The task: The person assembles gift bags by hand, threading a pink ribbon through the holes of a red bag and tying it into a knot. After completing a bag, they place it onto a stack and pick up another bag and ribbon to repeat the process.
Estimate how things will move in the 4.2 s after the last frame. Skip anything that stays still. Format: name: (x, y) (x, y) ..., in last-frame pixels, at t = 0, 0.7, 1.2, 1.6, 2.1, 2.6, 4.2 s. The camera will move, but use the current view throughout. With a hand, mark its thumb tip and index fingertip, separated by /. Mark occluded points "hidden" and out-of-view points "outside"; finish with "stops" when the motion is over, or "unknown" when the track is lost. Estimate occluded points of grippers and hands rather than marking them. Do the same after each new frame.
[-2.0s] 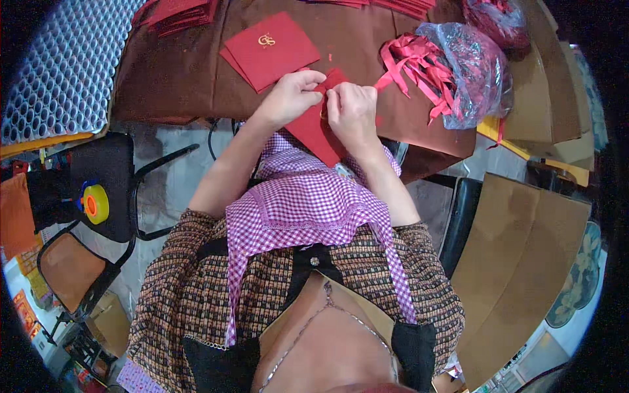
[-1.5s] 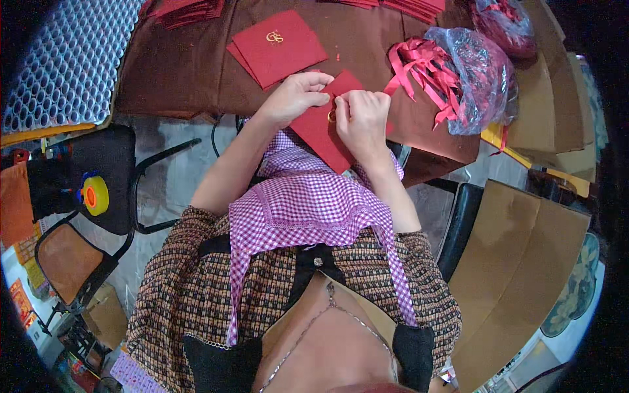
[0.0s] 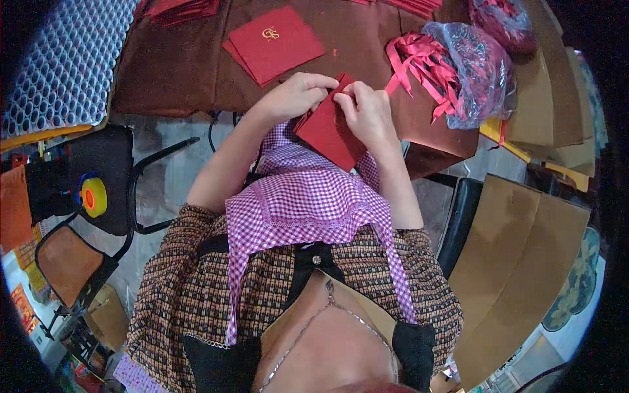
red paper gift bag with gold logo: (338, 123) (347, 127) (348, 127) (352, 126) (355, 127) (351, 123) (352, 119)
pink satin ribbon: (394, 84) (396, 63) (359, 100) (362, 96) (384, 97) (390, 95) (361, 101)
left hand: (328, 93)/(336, 84) (337, 94)/(337, 89) (327, 82)/(328, 77) (316, 87)/(313, 79) (319, 117)/(313, 109) (313, 110)/(316, 101) (315, 112)/(320, 104)
right hand: (344, 92)/(350, 92) (358, 91)/(355, 84) (362, 90)/(358, 83) (369, 90)/(364, 84) (404, 81)/(406, 87) (398, 73)/(400, 72) (327, 121)/(336, 124)

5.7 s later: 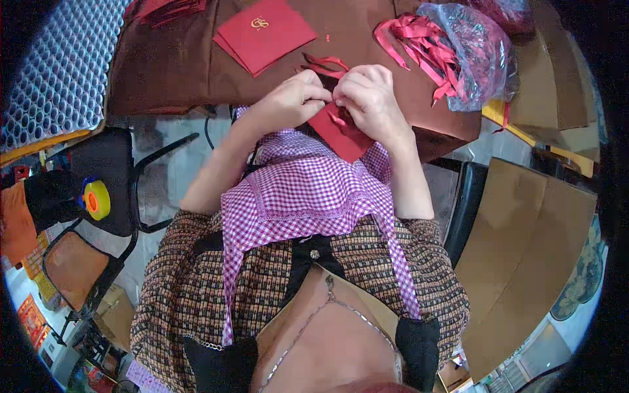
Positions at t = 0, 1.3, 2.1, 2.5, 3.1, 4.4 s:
red paper gift bag with gold logo: (348, 120) (345, 113) (353, 126) (362, 114) (344, 106) (343, 115)
pink satin ribbon: (337, 117) (353, 87) (343, 129) (353, 95) (349, 83) (349, 88)
left hand: (321, 106)/(329, 101) (316, 115)/(321, 110) (326, 105)/(329, 101) (268, 51)/(268, 40) (321, 80)/(332, 75) (326, 93)/(336, 89)
right hand: (345, 100)/(343, 97) (337, 121)/(343, 111) (353, 109)/(346, 109) (366, 87)/(359, 86) (382, 62)/(378, 67) (392, 59)/(394, 69)

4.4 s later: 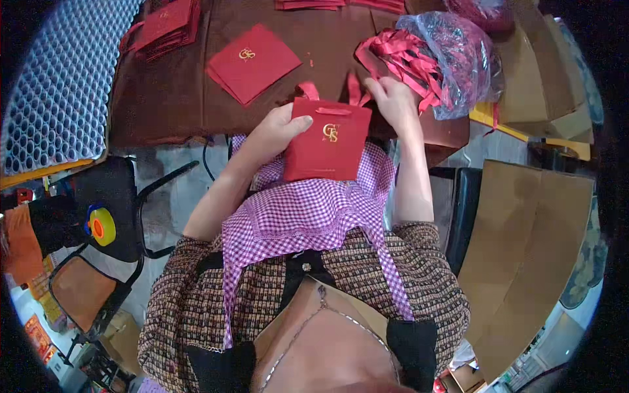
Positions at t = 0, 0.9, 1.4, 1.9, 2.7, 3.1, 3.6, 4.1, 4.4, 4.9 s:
red paper gift bag with gold logo: (327, 139) (292, 14) outside outside outside outside outside hidden hidden hidden
pink satin ribbon: (333, 111) outside outside hidden hidden hidden hidden hidden hidden hidden
red paper gift bag with gold logo: (255, 62) (255, 62) (255, 62) (255, 62) (255, 62) (259, 71) (289, 87) (315, 114) (318, 121) (318, 122)
pink satin ribbon: hidden hidden hidden hidden hidden (385, 74) (387, 91) (408, 97) (388, 100) (389, 99)
left hand: (310, 119)/(319, 114) outside outside outside outside (249, 57)/(235, 46) (280, 67)/(271, 63) (299, 90)/(292, 84) (306, 102)/(302, 87) (310, 103)/(308, 88)
right hand: (372, 78)/(375, 87) (319, 101)/(296, 51) outside (320, 2)/outside (375, 80)/(381, 71) (385, 85)/(386, 75) (400, 92)/(398, 84) (361, 80)/(359, 68) (330, 97)/(331, 92) (331, 95)/(333, 89)

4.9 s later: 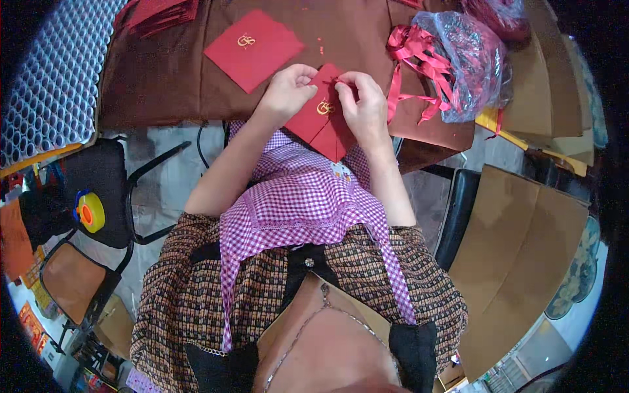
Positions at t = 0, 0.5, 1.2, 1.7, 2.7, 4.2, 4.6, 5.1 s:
red paper gift bag with gold logo: (327, 113) (326, 112) (325, 114) (326, 116) (324, 113) (337, 124) (336, 124) (338, 118)
pink satin ribbon: (403, 96) (401, 97) (389, 112) (381, 117) (380, 115) (315, 77) (313, 77) (357, 90)
left hand: (317, 91)/(317, 74) (316, 89)/(316, 75) (318, 91)/(318, 76) (314, 90)/(316, 75) (314, 88)/(316, 72) (283, 65)/(288, 67) (270, 58)/(269, 49) (313, 109)/(307, 94)
right hand: (342, 85)/(345, 79) (335, 85)/(341, 86) (329, 84)/(338, 86) (322, 86)/(328, 90) (326, 84)/(332, 86) (352, 88)/(352, 83) (348, 84)/(345, 79) (392, 57)/(405, 66)

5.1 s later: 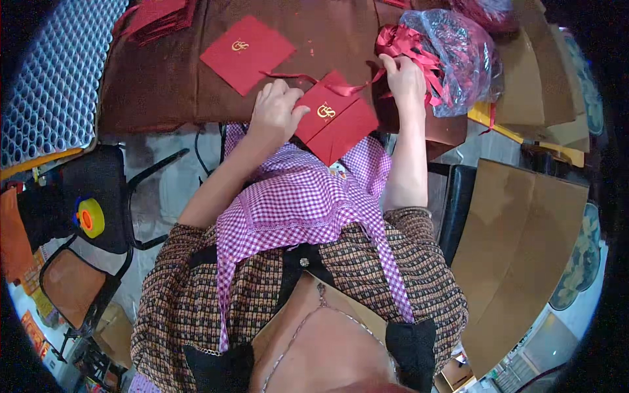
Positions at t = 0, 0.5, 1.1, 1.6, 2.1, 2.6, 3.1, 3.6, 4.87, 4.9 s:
red paper gift bag with gold logo: (331, 117) (329, 118) (330, 107) (333, 105) (333, 104) (339, 105) (332, 133) (331, 133) (335, 126) (334, 126)
pink satin ribbon: (349, 90) (356, 95) (339, 90) (339, 87) (339, 86) (344, 86) (325, 129) (323, 131) (334, 113) (334, 115)
left hand: (306, 110)/(300, 95) (286, 111)/(294, 100) (291, 107)/(295, 101) (298, 107)/(300, 96) (299, 110)/(300, 100) (302, 106)/(304, 96) (302, 114)/(309, 106) (304, 119)/(307, 115) (312, 114)/(318, 107) (313, 114)/(318, 108)
right hand: (381, 56)/(395, 65) (395, 63)/(394, 55) (315, 119)/(321, 117) (314, 111)/(320, 111) (311, 115)/(317, 115) (314, 115)/(319, 107) (327, 107)/(323, 104) (327, 112)/(324, 109) (339, 82)/(340, 84) (337, 82)/(337, 84)

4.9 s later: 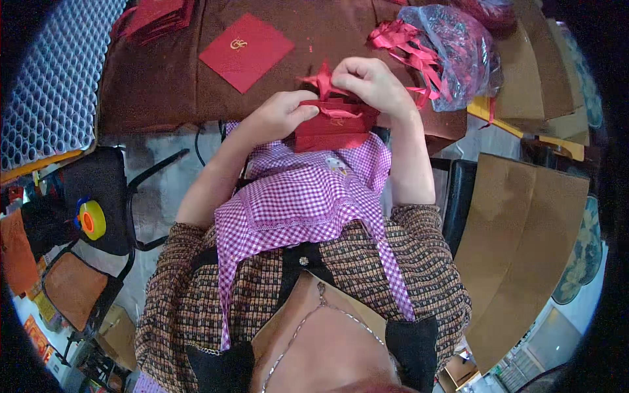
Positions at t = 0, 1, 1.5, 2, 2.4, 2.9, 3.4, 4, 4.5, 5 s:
red paper gift bag with gold logo: (334, 123) (332, 126) (329, 128) (324, 83) (313, 90) (303, 100) (306, 102) (305, 104) (307, 108) (314, 110)
pink satin ribbon: (334, 111) (335, 100) (332, 90) hidden hidden hidden hidden hidden (262, 70) (268, 69)
pink satin ribbon: (418, 90) (418, 90) (418, 90) (418, 90) (418, 90) (416, 84) (392, 84) (389, 89) (385, 92) (386, 96)
left hand: (313, 111)/(318, 104) (315, 103)/(324, 89) (308, 95)/(317, 87) (286, 65)/(283, 52) (282, 78)/(276, 77) (281, 79)/(280, 68) (290, 82)/(288, 70) (292, 81)/(291, 69) (294, 81)/(295, 69) (299, 84)/(300, 71)
right hand: (335, 78)/(336, 81) (335, 79)/(336, 78) (355, 59)/(359, 53) (335, 115)/(342, 81) (376, 97)/(380, 76) (379, 83)/(380, 80) (314, 78)/(317, 75) (311, 80)/(319, 78) (310, 81)/(319, 80) (319, 78)/(325, 68)

